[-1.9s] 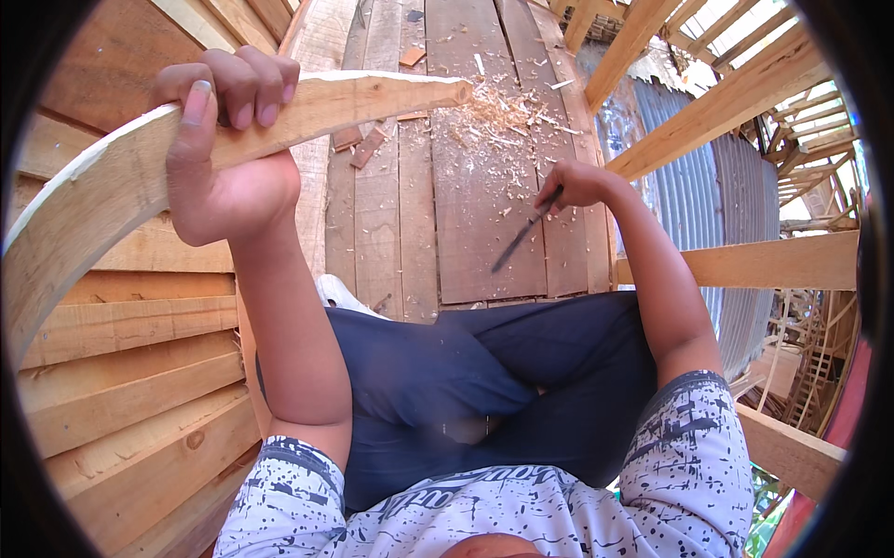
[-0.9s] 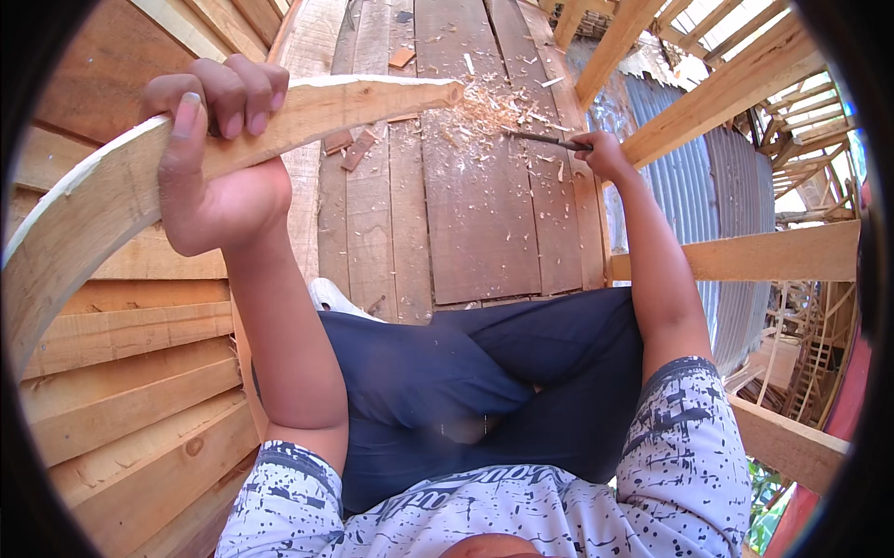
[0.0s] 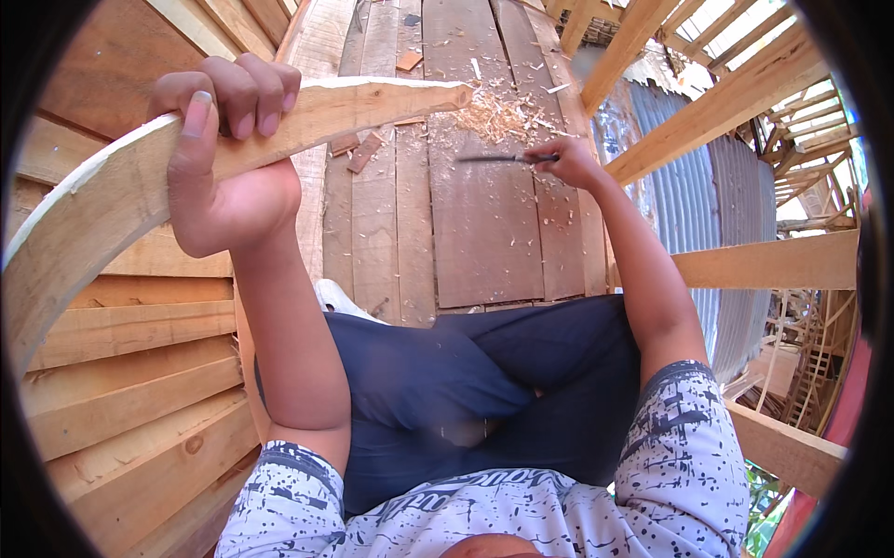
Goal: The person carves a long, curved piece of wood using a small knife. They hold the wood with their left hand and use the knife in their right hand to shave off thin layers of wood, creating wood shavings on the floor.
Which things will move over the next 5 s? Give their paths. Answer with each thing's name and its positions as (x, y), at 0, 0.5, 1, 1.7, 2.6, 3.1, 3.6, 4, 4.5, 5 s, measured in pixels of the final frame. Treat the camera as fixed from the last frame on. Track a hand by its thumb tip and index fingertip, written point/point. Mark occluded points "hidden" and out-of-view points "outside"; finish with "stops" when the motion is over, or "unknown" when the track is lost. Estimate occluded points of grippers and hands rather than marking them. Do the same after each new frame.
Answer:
long curved piece of wood: (156, 162) (148, 165) (135, 193) (143, 169) hidden hidden (110, 178) stops
small dark knife: (508, 159) (448, 197) (497, 144) (552, 181) (527, 185) (526, 205) (534, 192) (533, 171) (550, 146) (542, 134)
left hand: (203, 117)/(207, 124) (197, 117)/(205, 118) (191, 110)/(199, 127) (182, 121)/(198, 159) unknown
right hand: (538, 173)/(526, 157) (490, 186)/(474, 175) (487, 197)/(505, 185) (488, 204)/(530, 194) (462, 207)/(514, 199) (457, 215)/(507, 210) (478, 204)/(520, 194) (483, 190)/(526, 181) (507, 170)/(549, 159) (511, 173)/(531, 152)

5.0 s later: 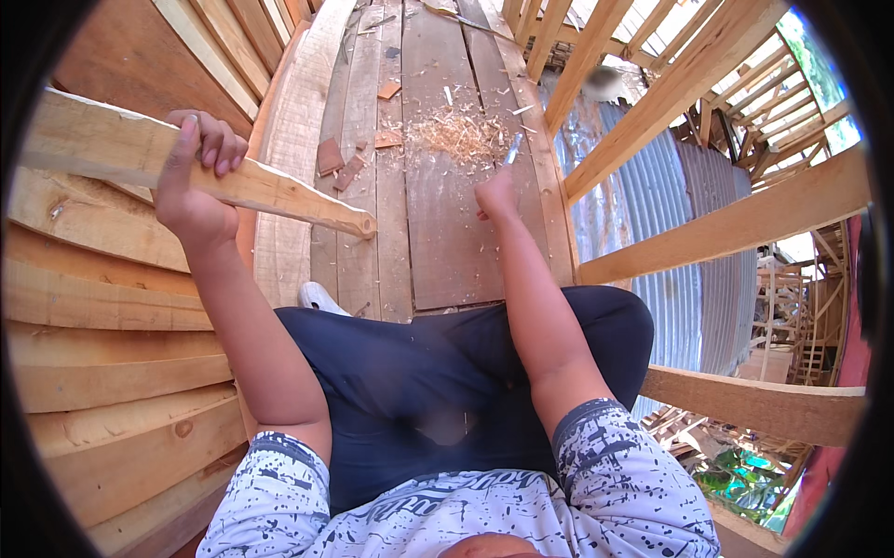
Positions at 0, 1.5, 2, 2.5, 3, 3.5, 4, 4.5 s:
long curved piece of wood: (151, 151) (155, 143) (157, 140) (157, 140) (157, 139) (158, 139) (156, 139) (160, 131)
small dark knife: (511, 153) (494, 165) (482, 175) (470, 190) (472, 198) (482, 199) (492, 201) (471, 126)
pile of wood shavings: (458, 134) (448, 132) (434, 137) stops
left hand: (187, 118)/(197, 143) (194, 112)/(204, 130) (200, 110)/(208, 126) (203, 113)/(210, 119) unknown
right hand: (484, 190)/(503, 171) (472, 195)/(488, 176) (455, 201)/(494, 176) (435, 211)/(482, 184) (430, 218)/(478, 194) (433, 226)/(485, 209) (441, 219)/(488, 205) (484, 151)/(488, 139)

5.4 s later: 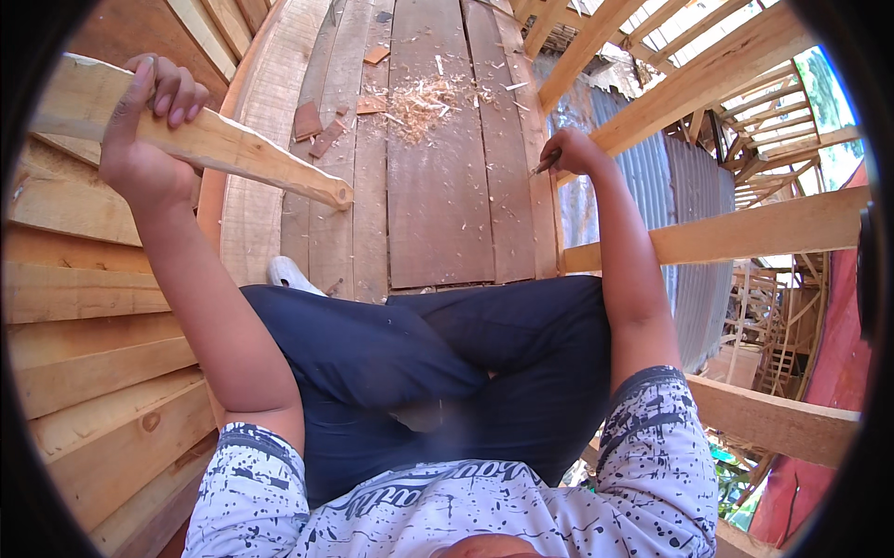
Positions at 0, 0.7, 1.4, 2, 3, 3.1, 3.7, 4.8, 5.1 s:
small dark knife: (545, 165) (541, 190) (526, 174) (531, 149) (543, 130) (526, 153) (545, 123) (483, 152) (470, 147)
right hand: (557, 175)/(547, 163) (565, 168)/(552, 157) (529, 182)/(520, 168) (534, 164)/(529, 148) (546, 145)/(543, 129) (547, 153)/(541, 138) (551, 138)/(549, 125) (512, 156)/(512, 143) (498, 156)/(500, 145)

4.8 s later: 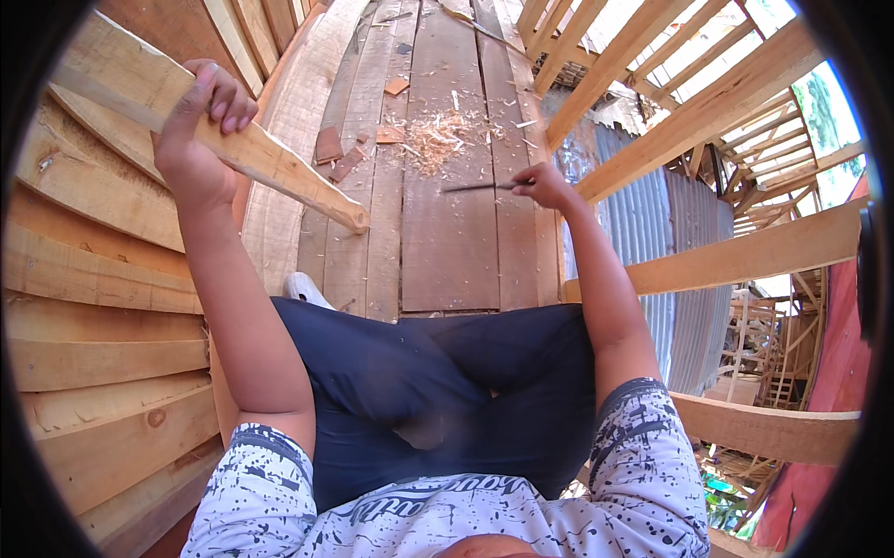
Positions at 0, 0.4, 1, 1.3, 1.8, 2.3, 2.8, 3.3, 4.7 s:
small dark knife: (489, 186) (477, 180) (468, 168) (445, 185) (440, 176) (463, 181) (472, 165) (453, 167) (466, 159)
right hand: (516, 190)/(516, 177) (503, 189)/(505, 178) (489, 185)/(494, 177) (476, 189)/(476, 179) (473, 188)/(469, 176) (494, 191)/(489, 181) (495, 183)/(493, 173) (481, 184)/(479, 175) (490, 176)/(490, 169)

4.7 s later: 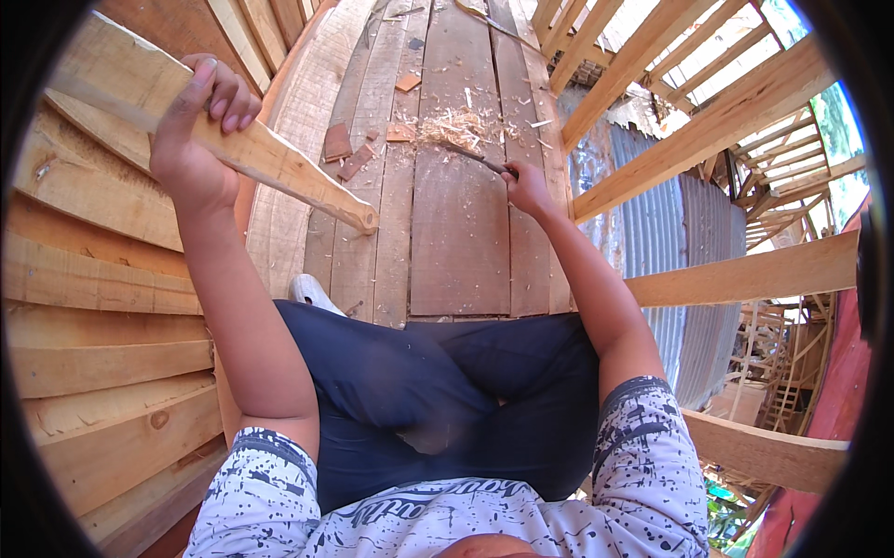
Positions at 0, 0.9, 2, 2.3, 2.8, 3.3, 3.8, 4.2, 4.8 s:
small dark knife: (478, 158) (495, 181) (512, 173) (514, 171) (517, 154) (511, 157) (536, 146) (559, 146) (534, 154)
left hand: (203, 68)/(212, 79) (200, 71)/(206, 78) (199, 68)/(208, 80) (197, 67)/(204, 86) (192, 72)/(197, 90) stops
right hand: (502, 176)/(502, 169) (485, 204)/(505, 189) (490, 190)/(522, 182) (494, 191)/(518, 180) (504, 181)/(513, 176) (507, 184)/(513, 169) (532, 167)/(534, 150) (548, 162)/(555, 147) (537, 164)/(537, 151)

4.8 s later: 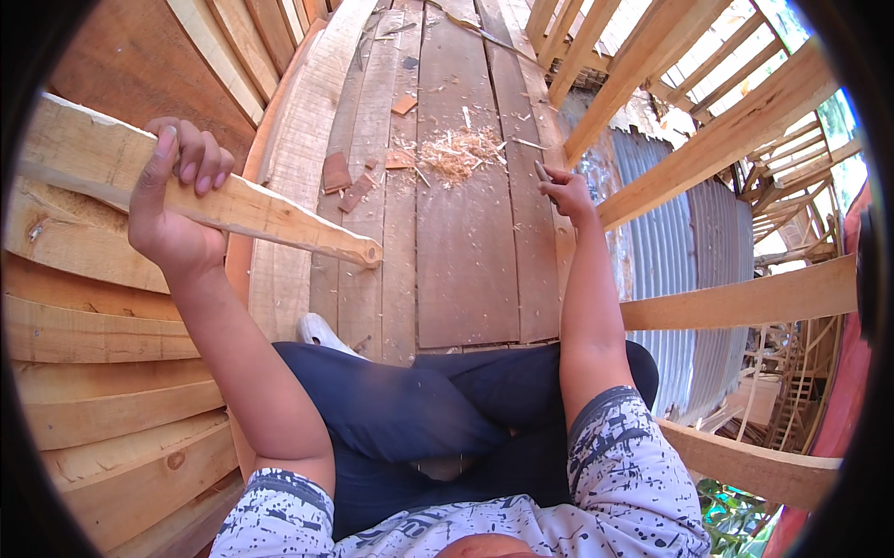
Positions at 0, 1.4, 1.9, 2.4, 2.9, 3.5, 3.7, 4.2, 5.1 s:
long curved piece of wood: (126, 165) (128, 160) (131, 158) (130, 160) (144, 142) (135, 150) (131, 158) (136, 150) (140, 174)
small dark knife: (542, 173) (543, 184) (544, 189) (563, 153) (547, 136) (529, 138) (523, 143) (511, 150) (559, 124)
left hand: (166, 131)/(178, 148) (172, 133)/(184, 138) (172, 128)/(183, 137) (169, 129)/(180, 143) (178, 118)/(190, 134) (172, 119)/(184, 138) (172, 124)/(182, 140) (179, 121)/(187, 133) (190, 141)/(200, 152)
right hand: (545, 184)/(546, 170) (527, 194)/(537, 194) (528, 197)/(536, 187) (551, 162)/(557, 160) (543, 159)/(548, 152) (538, 162)/(542, 155) (536, 165)/(540, 158) (529, 173)/(531, 166) (555, 149)/(551, 145)

